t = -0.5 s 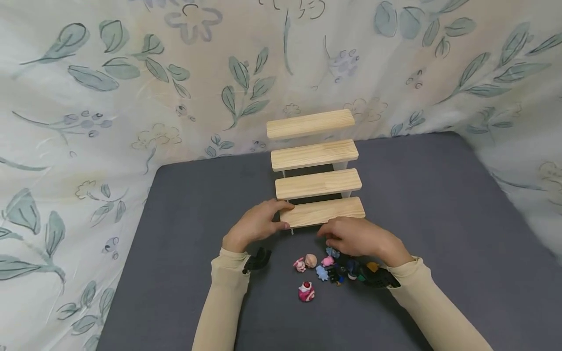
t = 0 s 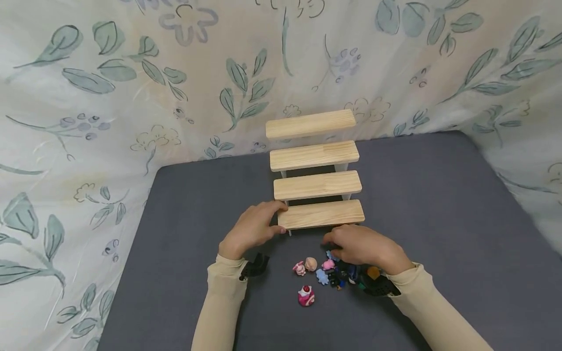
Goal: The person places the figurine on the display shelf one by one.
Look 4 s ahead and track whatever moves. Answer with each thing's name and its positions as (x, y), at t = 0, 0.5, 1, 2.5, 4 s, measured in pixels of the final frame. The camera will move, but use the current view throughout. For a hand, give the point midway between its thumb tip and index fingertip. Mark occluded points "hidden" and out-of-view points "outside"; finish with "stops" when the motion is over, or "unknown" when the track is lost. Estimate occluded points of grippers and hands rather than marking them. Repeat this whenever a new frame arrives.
small light-blue figurine: (331, 255) (332, 257) (332, 258) (338, 212) (342, 209)
right hand: (329, 252) (333, 260) (332, 263) (337, 215) (342, 213)

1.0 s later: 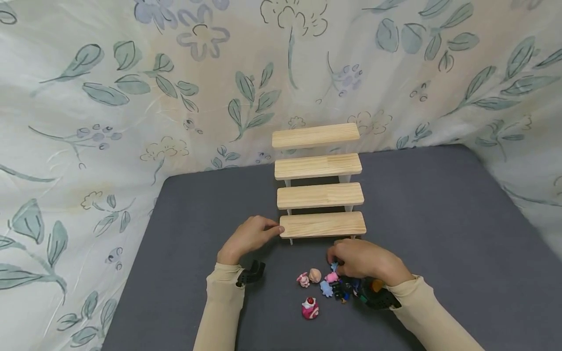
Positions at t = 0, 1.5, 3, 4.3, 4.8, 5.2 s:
small light-blue figurine: (335, 267) (341, 221) (345, 218) (346, 220) stops
right hand: (334, 272) (340, 223) (345, 222) stops

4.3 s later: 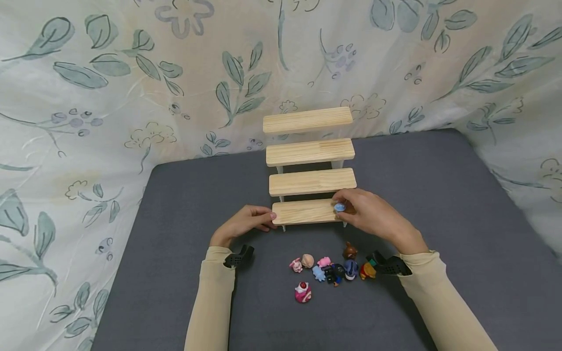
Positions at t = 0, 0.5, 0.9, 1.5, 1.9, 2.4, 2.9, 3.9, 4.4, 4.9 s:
right hand: (337, 211) (338, 210) (340, 207) (325, 226) (318, 241) (322, 261) (324, 267) (327, 270) (327, 268) (325, 266)

